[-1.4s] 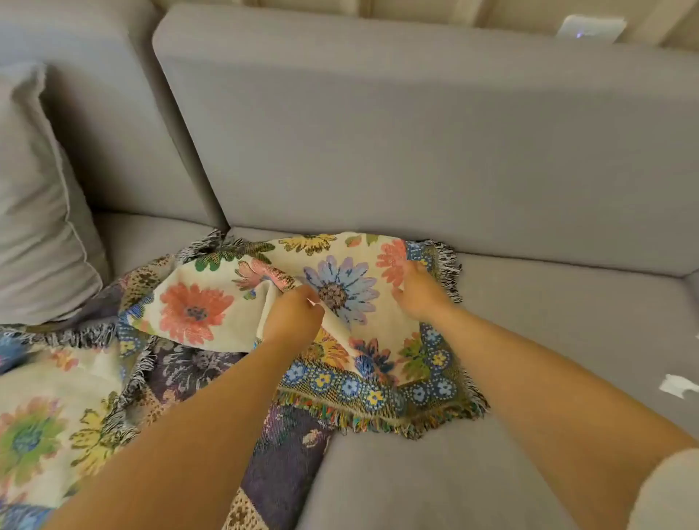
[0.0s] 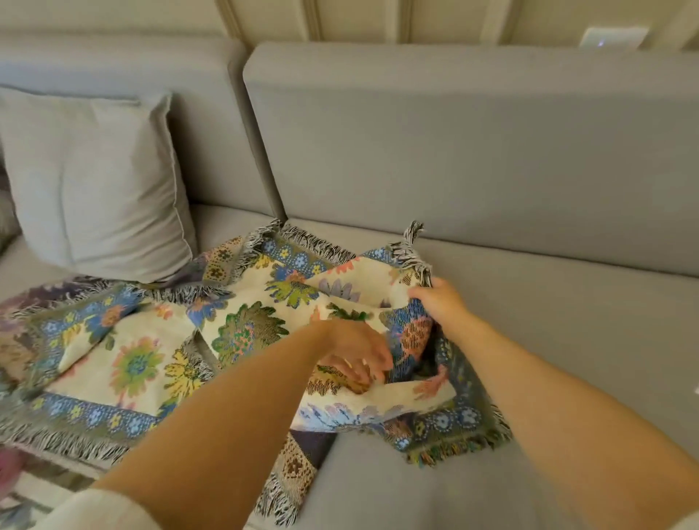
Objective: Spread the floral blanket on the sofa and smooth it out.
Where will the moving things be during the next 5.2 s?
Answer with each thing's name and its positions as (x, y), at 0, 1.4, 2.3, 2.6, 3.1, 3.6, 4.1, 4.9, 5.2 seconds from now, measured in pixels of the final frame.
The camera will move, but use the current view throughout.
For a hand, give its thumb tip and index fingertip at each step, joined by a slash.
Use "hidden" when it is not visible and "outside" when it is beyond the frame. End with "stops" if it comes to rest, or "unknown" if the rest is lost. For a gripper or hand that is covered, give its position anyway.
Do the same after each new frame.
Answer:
floral fringed blanket: (246, 344) (162, 394) (338, 481) outside outside outside (563, 339) (626, 400) (629, 406)
left hand: (377, 366)/(384, 368) (227, 87)/(228, 47) outside unknown
right hand: (408, 296)/(404, 290) (489, 201)/(492, 189) outside unknown

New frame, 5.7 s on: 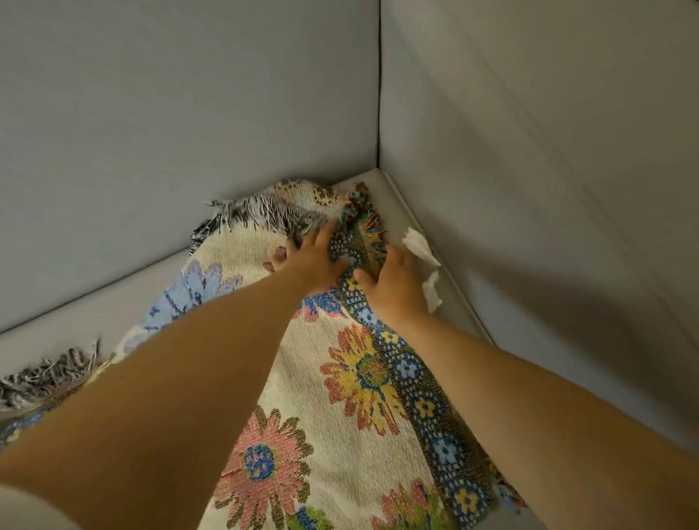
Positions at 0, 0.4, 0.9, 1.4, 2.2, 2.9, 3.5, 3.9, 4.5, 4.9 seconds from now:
floral fringed blanket: (306, 382) (320, 363) (195, 419) outside outside outside outside (105, 521) stops
left hand: (347, 259)/(334, 216) (357, 225)/(353, 175) (340, 402)/(340, 377) outside outside outside outside unknown
right hand: (363, 269)/(383, 240) (404, 248)/(393, 223) (436, 402)/(465, 383) (323, 491)/(312, 514) outside/(294, 523) outside outside outside unknown

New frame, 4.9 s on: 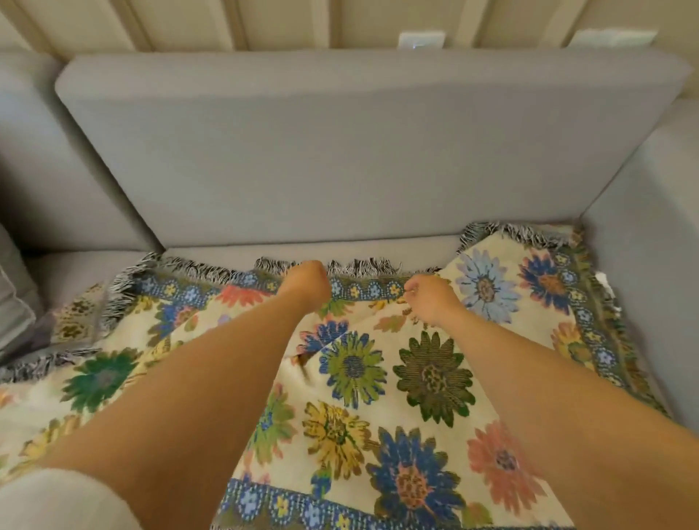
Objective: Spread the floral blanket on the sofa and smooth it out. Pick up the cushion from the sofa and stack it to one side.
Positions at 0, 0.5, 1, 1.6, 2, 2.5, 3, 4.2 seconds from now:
floral fringed blanket: (328, 382) (344, 367) (343, 330) (319, 344) (272, 364) (248, 421) (235, 482) outside
left hand: (317, 281)/(322, 286) (349, 291)/(341, 266) (322, 249)/(306, 222) (294, 276)/(292, 253) (298, 396)/(289, 397) outside/(252, 486) outside outside
right hand: (411, 292)/(409, 297) (405, 291)/(396, 263) (387, 244)/(376, 214) (376, 267)/(373, 240) (365, 387)/(367, 383) outside/(343, 506) outside outside

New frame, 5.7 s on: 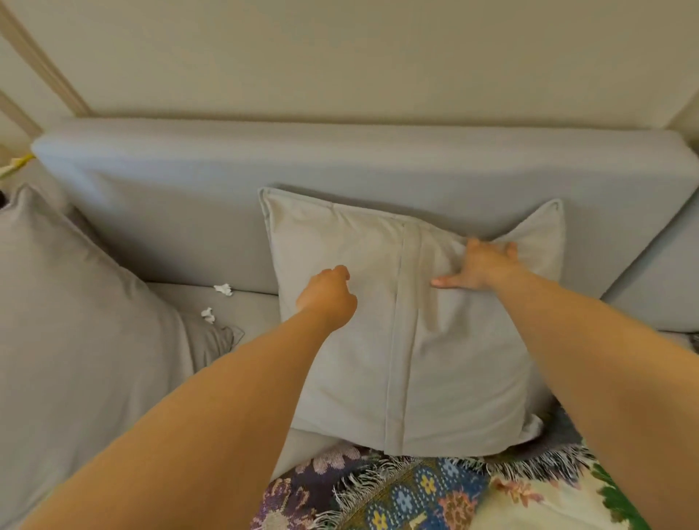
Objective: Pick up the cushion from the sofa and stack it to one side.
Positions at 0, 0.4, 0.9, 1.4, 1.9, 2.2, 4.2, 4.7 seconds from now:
gray square cushion: (410, 328) (404, 333) outside (503, 10) outside outside (63, 116) outside
left hand: (344, 293)/(342, 272) (382, 295)/(372, 208) unknown
right hand: (431, 281)/(471, 240) (459, 288)/(490, 288) unknown

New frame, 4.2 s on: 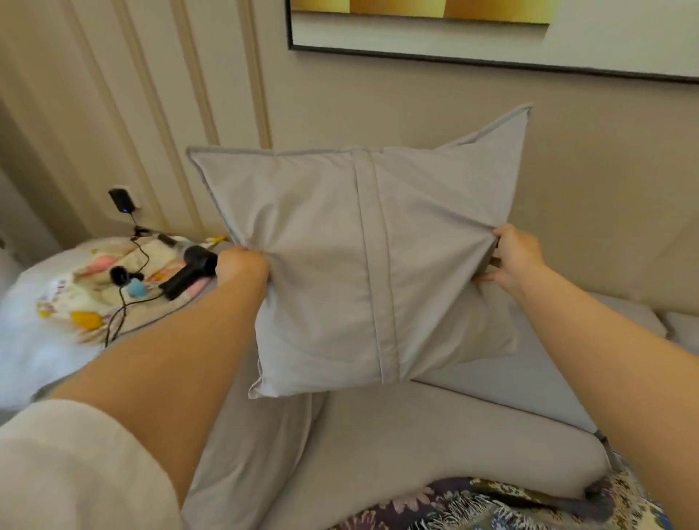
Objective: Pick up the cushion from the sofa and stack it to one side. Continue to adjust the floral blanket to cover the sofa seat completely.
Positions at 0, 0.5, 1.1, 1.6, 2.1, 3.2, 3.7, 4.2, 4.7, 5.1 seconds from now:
floral fringed blanket: (513, 508) (513, 508) (513, 508) (513, 508) (513, 508) (513, 508) outside outside outside outside
gray square cushion: (371, 262) (138, 166) (66, 189) (80, 218) (149, 250) stops
right hand: (490, 234)/(488, 234) (300, 156)/(292, 154) (189, 179)/(176, 179) (208, 264)/(220, 264) (324, 389)/(323, 388) outside/(690, 521) outside/(677, 490) (653, 480)/(645, 463) (624, 462)/(620, 435) outside

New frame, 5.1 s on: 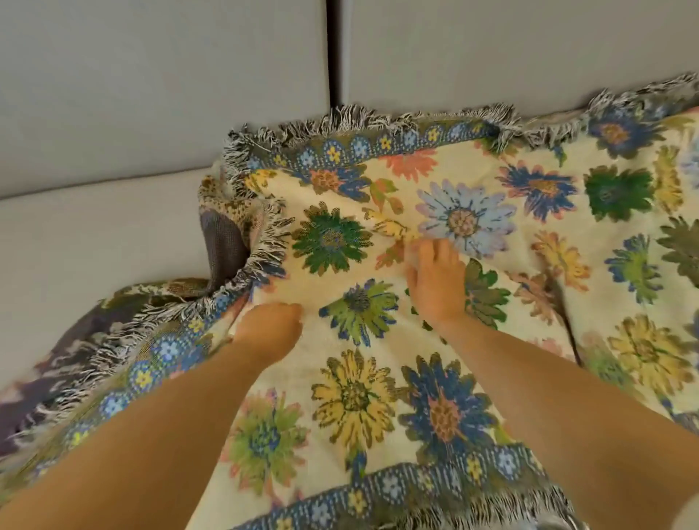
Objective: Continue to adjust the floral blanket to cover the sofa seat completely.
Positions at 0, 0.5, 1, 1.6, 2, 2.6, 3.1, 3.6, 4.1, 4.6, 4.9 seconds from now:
floral fringed blanket: (388, 317) (400, 318) (390, 317) (386, 290) stops
left hand: (297, 319)/(291, 319) (300, 444)/(311, 402) (226, 512)/(251, 460) outside unknown
right hand: (410, 267)/(416, 254) (410, 454)/(419, 406) (366, 519)/(366, 502) (167, 523)/outside outside unknown

